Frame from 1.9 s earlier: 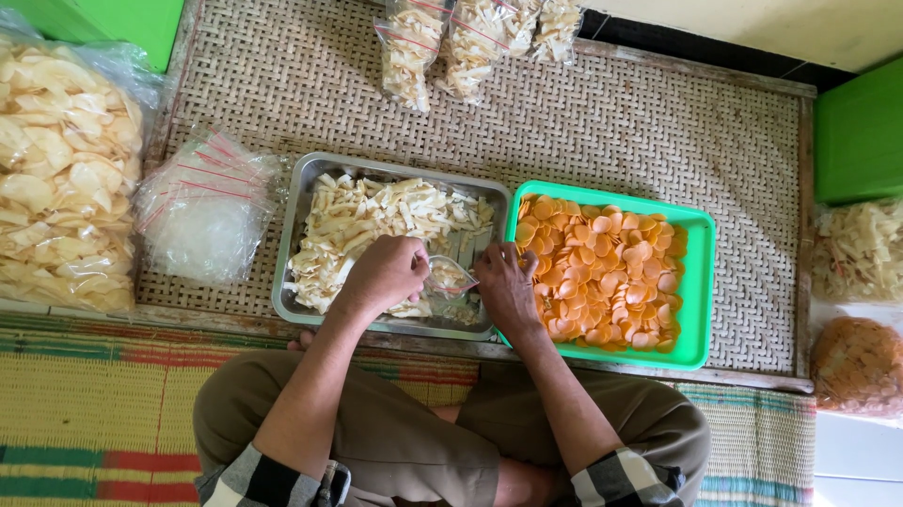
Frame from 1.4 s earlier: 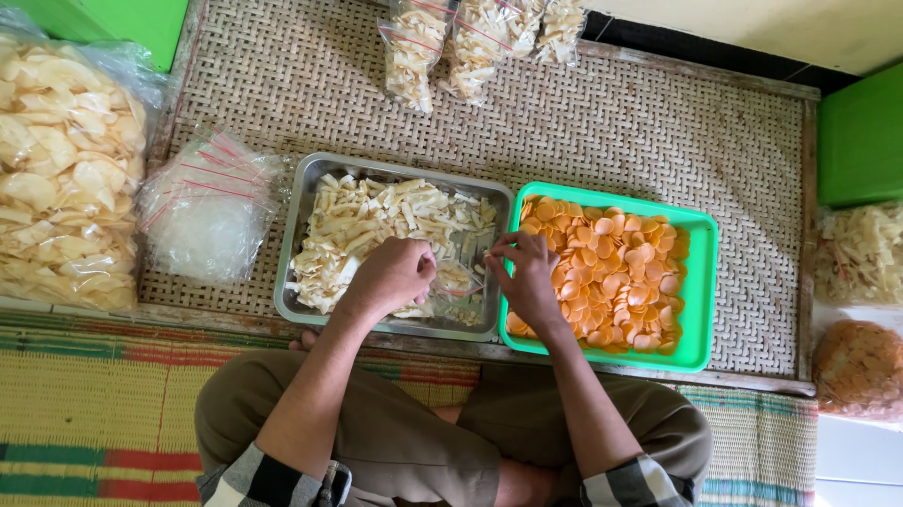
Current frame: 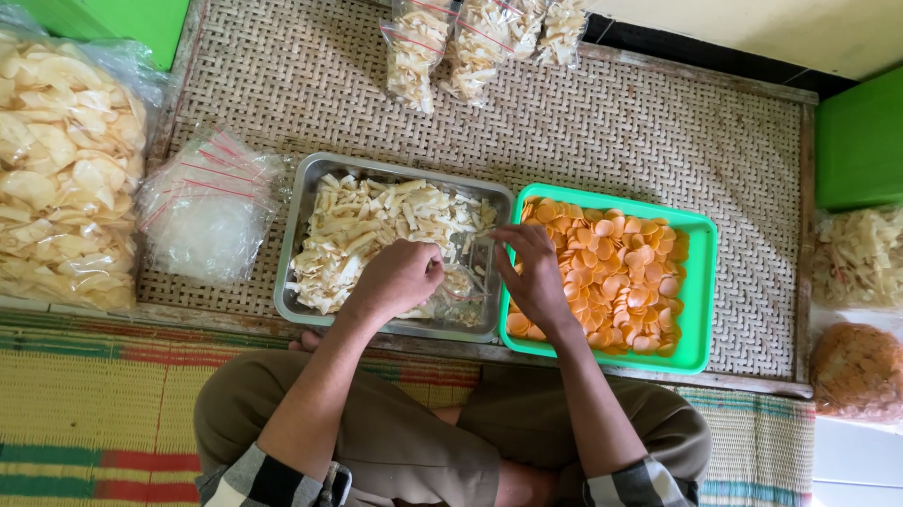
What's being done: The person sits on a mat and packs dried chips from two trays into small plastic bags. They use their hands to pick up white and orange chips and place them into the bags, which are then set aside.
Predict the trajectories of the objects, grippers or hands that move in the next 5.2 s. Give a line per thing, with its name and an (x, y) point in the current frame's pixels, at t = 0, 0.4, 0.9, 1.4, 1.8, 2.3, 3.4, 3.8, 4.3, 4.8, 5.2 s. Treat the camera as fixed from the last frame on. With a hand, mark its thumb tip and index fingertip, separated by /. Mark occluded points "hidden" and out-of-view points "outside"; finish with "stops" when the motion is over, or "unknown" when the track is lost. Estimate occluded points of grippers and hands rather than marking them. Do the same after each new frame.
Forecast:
white chip piece: hidden hidden hidden (494, 246) (462, 268) hidden hidden hidden hidden hidden hidden
white chip piece: hidden hidden hidden hidden hidden hidden hidden hidden (480, 231) (498, 241) (472, 269)
right hand: (497, 249)/(487, 236) (470, 236)/(464, 216) (482, 235)/(484, 238) (498, 258)/(493, 257) (465, 279)/(465, 277) (473, 286)/(471, 285) (495, 244)/(490, 231) (464, 232)/(486, 211) (478, 239)/(482, 236) (484, 246)/(489, 247) (460, 279)/(464, 267)

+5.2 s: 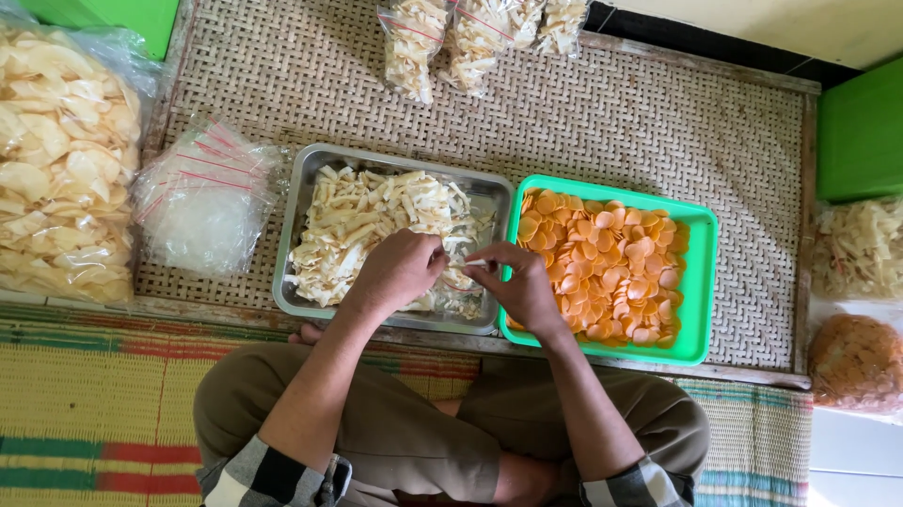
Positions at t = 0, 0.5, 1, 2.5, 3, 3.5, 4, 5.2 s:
right hand: (462, 272)/(465, 259) (469, 261)/(459, 259) (455, 279)/(455, 269) (491, 239)/(491, 236) (500, 279)/(501, 278) (467, 278)/(469, 278) (491, 291)/(481, 295) (467, 256)/(471, 256)

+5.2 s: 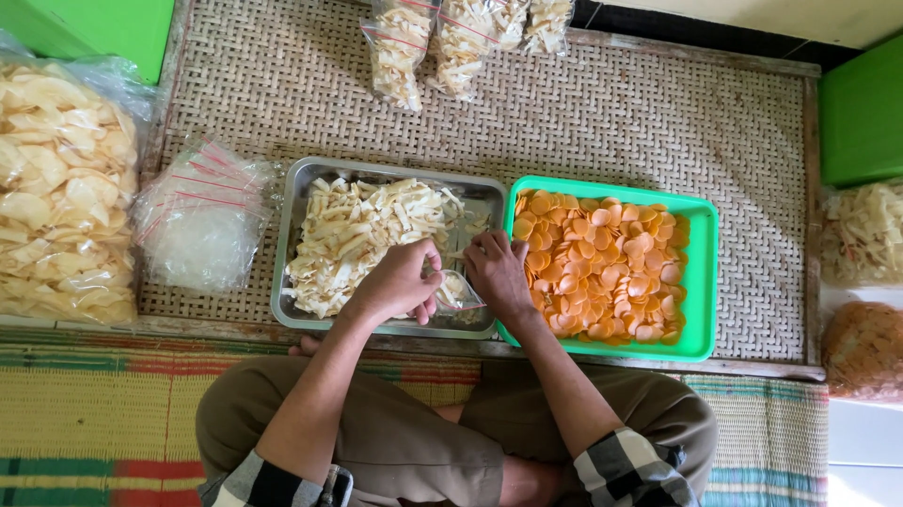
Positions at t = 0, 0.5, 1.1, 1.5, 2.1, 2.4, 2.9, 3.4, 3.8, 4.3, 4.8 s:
white chip piece: hidden (491, 247) (474, 270) hidden hidden hidden hidden hidden hidden hidden hidden
right hand: (465, 259)/(469, 259) (491, 265)/(492, 259) (483, 276)/(477, 272) (474, 295)/(451, 282) (483, 291)/(461, 286) (493, 260)/(483, 250) (479, 265)/(474, 263) (490, 261)/(483, 247) (468, 280)/(464, 273) stops

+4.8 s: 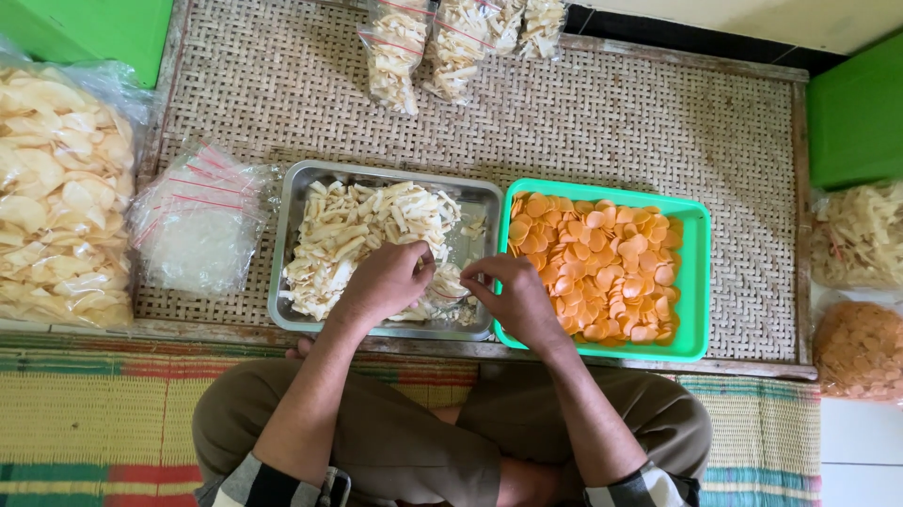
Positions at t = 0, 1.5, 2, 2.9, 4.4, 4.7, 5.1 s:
left hand: (436, 272)/(433, 276) (434, 286)/(427, 297) (434, 285)/(427, 296) (435, 278)/(431, 283) (436, 276)/(434, 279) (433, 281)/(431, 282) (428, 286)/(425, 287)
right hand: (464, 285)/(461, 279) (441, 243)/(445, 232) (442, 242)/(447, 234) (498, 281)/(491, 278) (485, 299)/(458, 312) (487, 312)/(461, 312) (475, 314)/(470, 316)

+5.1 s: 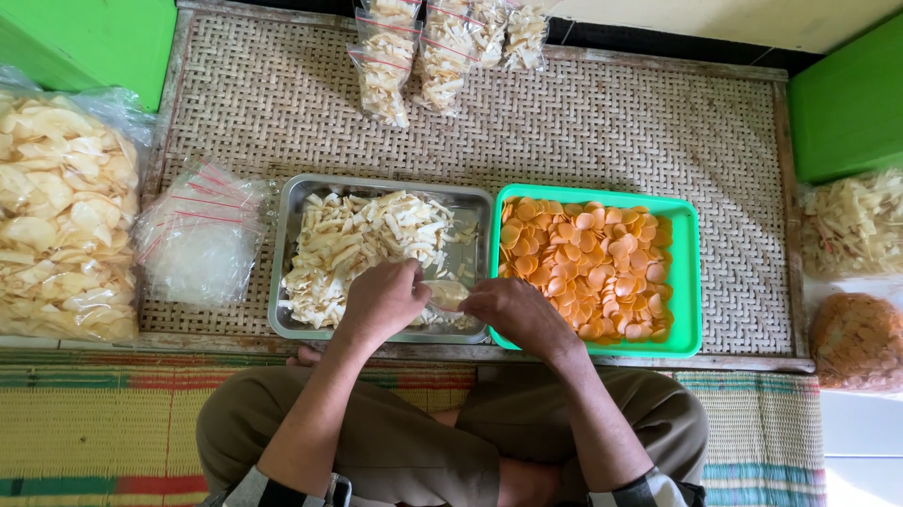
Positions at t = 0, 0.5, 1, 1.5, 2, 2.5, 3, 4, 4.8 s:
small clear zip bag: (446, 296) (458, 266) (459, 268) (458, 268) (459, 273) (461, 273) (457, 271) stops
left hand: (421, 289)/(419, 290) (441, 265)/(439, 266) (442, 265)/(437, 255) (443, 266)/(435, 266) (441, 268)/(437, 269) (442, 269)/(438, 270) (439, 268)/(438, 267) (440, 267)/(436, 269) (437, 261)/(434, 260)
right hand: (467, 313)/(462, 316) (486, 274)/(482, 260) (413, 323)/(416, 310) (416, 319)/(420, 308) (429, 321)/(429, 317) (441, 320)/(438, 315) (491, 290)/(486, 285) (475, 286)/(462, 258) (464, 322)/(456, 314)

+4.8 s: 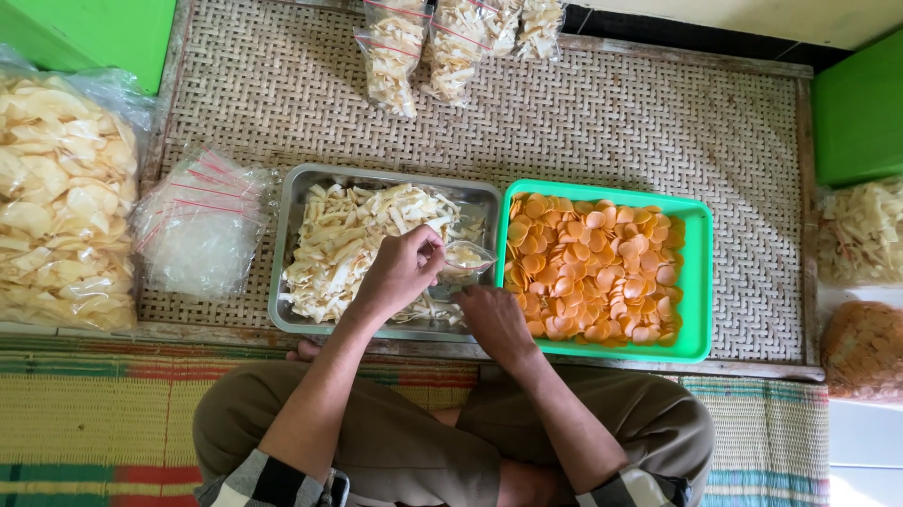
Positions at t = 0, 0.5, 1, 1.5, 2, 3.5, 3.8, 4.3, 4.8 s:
white chip piece: hidden hidden (492, 250) (473, 251) (469, 249) hidden hidden hidden hidden
right hand: (470, 316)/(461, 308) (462, 316)/(462, 315) (484, 265)/(492, 262) (477, 257)/(481, 254) (479, 253)/(481, 251) (457, 305)/(456, 306) (502, 305)/(491, 301) (488, 262)/(490, 261) (465, 285)/(468, 261)

